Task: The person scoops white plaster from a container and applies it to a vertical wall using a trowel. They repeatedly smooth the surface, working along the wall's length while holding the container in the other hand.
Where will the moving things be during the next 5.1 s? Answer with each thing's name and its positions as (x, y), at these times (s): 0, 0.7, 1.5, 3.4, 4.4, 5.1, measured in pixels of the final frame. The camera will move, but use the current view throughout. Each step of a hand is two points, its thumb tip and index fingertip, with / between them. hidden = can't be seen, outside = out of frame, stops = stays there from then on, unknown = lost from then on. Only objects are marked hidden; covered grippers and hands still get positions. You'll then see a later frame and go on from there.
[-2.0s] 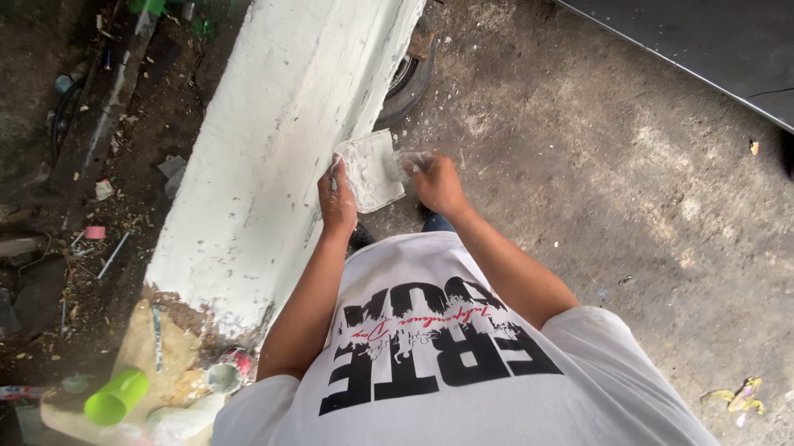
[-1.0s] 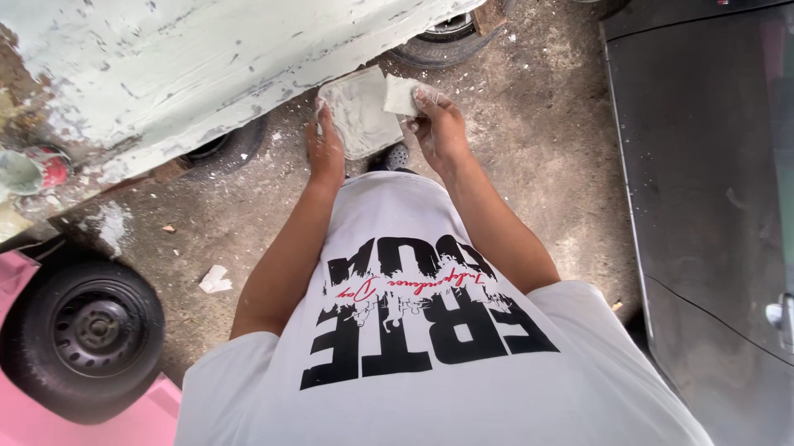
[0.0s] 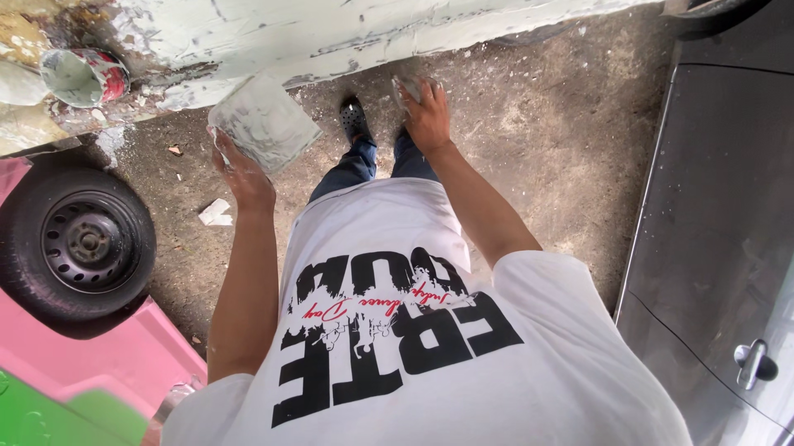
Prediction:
square plastic plaster container: (266, 123) (264, 131) (245, 107) (136, 74) (159, 79) (241, 50)
small flat plaster scraper: (408, 84) (383, 81) (388, 58) (365, 71) hidden (474, 60)
left hand: (222, 141)/(220, 124) (245, 157)/(217, 139) (238, 148)/(189, 120) (40, 75)/(63, 54) (71, 73)/(104, 55) (172, 57)/(193, 39)
right hand: (409, 111)/(401, 94) (391, 109)/(381, 94) (388, 68)/(382, 50) (359, 90)/(358, 73) (433, 70)/(423, 77) (476, 58)/(470, 58)

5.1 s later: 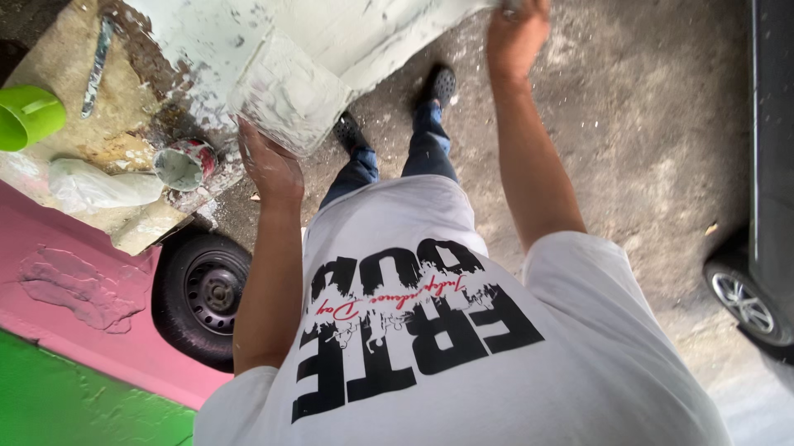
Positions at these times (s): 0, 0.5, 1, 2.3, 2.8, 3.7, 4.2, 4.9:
square plastic plaster container: (290, 93) (304, 85) (290, 85) (350, 82) (332, 83) (349, 58) (363, 54) (385, 41)
small flat plaster scraper: (507, 6) (350, 121) hidden (371, 68) (336, 97) (343, 81) (398, 54) (416, 66)
left hand: (241, 122)/(251, 99) (257, 113)/(262, 89) (239, 114)/(249, 90) (330, 105)/(326, 91) (310, 85)/(306, 64) (311, 66)/(315, 52) (322, 40)/(336, 38) (358, 37)/(370, 30)
right hand: (509, 3)/(502, 6) (349, 128)/(346, 121) outside (381, 66)/(380, 73) (371, 107)/(347, 101) (386, 85)/(355, 94) (414, 77)/(390, 58) (414, 77)/(415, 62)

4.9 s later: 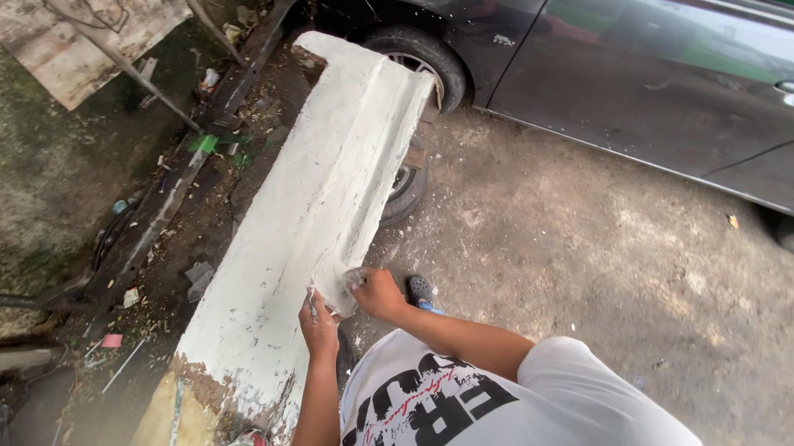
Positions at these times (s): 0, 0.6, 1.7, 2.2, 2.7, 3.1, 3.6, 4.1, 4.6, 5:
square plastic plaster container: (333, 282) (347, 257) (338, 290) (315, 265) (350, 253) (337, 240) (328, 259) (309, 274) (303, 283) (299, 291)
small flat plaster scraper: (351, 280) (361, 268) (392, 244) (405, 189) (398, 193) (404, 175) (378, 222) (400, 169) (385, 230) (360, 277)
left hand: (315, 290)/(323, 284) (321, 266)/(330, 261) (309, 305)/(309, 299) (285, 289)/(290, 277) (320, 267)/(324, 257) (310, 256)/(315, 246) (299, 279)/(303, 268) (278, 296)/(285, 282) (266, 305)/(274, 292) (262, 314)/(271, 299)
right hand: (353, 286)/(350, 279) (371, 291)/(359, 277) (402, 242)/(400, 240) (412, 193)/(402, 188) (410, 204)/(391, 199) (415, 183)/(405, 177) (383, 228)/(374, 227) (406, 175)/(396, 168) (394, 230)/(382, 227) (367, 289)/(356, 280)

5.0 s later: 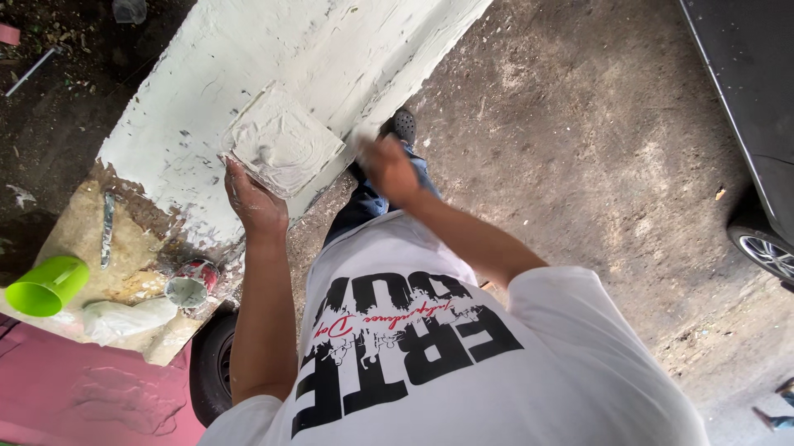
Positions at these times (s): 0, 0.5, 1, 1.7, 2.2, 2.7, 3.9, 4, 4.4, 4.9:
square plastic plaster container: (283, 140) (277, 146) (271, 150) (281, 149) (287, 136) (292, 135) (394, 66) (393, 58) (389, 54) (363, 64)
small flat plaster scraper: (363, 138) (429, 74) (484, 65) (419, 100) (387, 140) (418, 101) (497, 3) (500, 5) (503, 26) (527, 18)
left hand: (227, 159)/(241, 135) (220, 165)/(232, 142) (218, 170)/(230, 146) (226, 166)/(237, 139) (232, 157)/(242, 131) (236, 155)/(248, 129) (346, 78)/(347, 56) (347, 74)/(347, 53) (341, 68)/(343, 45) (312, 76)/(316, 50)
right hand: (367, 157)/(357, 140) (437, 82)/(425, 76) (485, 75)/(478, 69) (421, 110)/(416, 100) (394, 150)/(395, 136) (432, 104)/(423, 101) (511, 32)/(496, 1) (511, 36)/(497, 7) (514, 29)/(510, 34) (537, 20)/(533, 27)

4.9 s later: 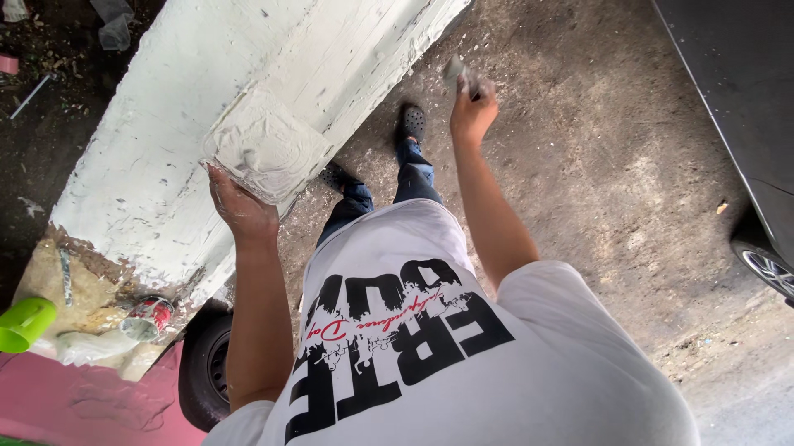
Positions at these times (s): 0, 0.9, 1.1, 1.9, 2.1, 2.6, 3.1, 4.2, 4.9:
square plastic plaster container: (268, 146) (245, 168) (252, 165) (286, 143) (296, 133) (336, 108) (341, 93) (339, 100) (337, 106)
small flat plaster scraper: (458, 74) (450, 42) (401, 78) (447, 14) (361, 145) outside (506, 7) (491, 3) (449, 15)
left hand: (211, 167)/(221, 137) (186, 193)/(198, 161) (192, 188)/(204, 157) (238, 168)/(244, 135) (244, 160)/(249, 130) (287, 132)/(296, 107) (291, 118)/(298, 91) (288, 123)/(295, 95) (285, 122)/(294, 95)
right hand: (466, 76)/(464, 82) (448, 54)/(438, 39) (407, 87)/(403, 68) (451, 30)/(444, 20) (375, 139)/(367, 136) outside (507, 22)/(513, 15) (498, 12)/(493, 13) (474, 40)/(463, 18)

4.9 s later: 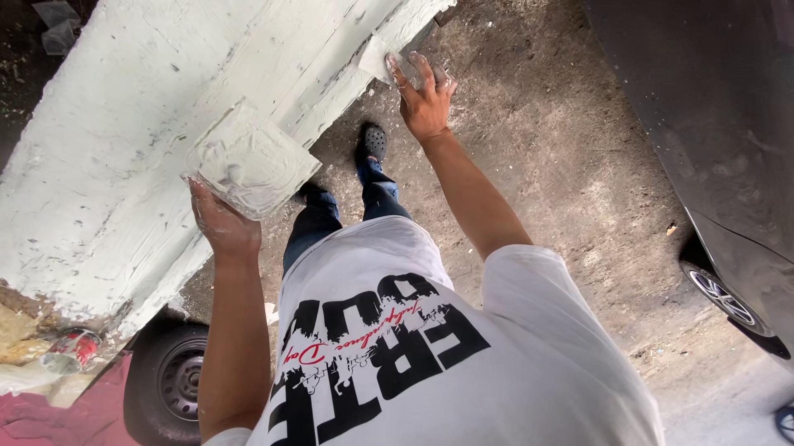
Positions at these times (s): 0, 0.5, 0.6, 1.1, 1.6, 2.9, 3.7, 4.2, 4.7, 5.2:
square plastic plaster container: (253, 160) (244, 165) (247, 166) (232, 176) (221, 181) (244, 147) (215, 162) (188, 190) (162, 215) (146, 235)
small flat plaster scraper: (382, 62) (489, 37) (496, 6) (391, 110) (330, 143) hidden outside (279, 198) (388, 17) (284, 167)
left hand: (191, 180)/(207, 148) (181, 189)/(196, 152) (183, 192)/(198, 155) (171, 206)/(185, 165) (164, 213)/(175, 174) (195, 177)/(207, 143) (169, 199)/(175, 163) (146, 233)/(152, 197) (124, 251)/(131, 217) (106, 271)/(116, 237)
right hand: (409, 85)/(394, 67) (487, 51)/(484, 49) (492, 24)/(484, 31) (393, 108)/(383, 98) (347, 143)/(332, 137) outside outside (288, 202)/(284, 198) (394, 24)/(388, 31) (289, 166)/(288, 176)

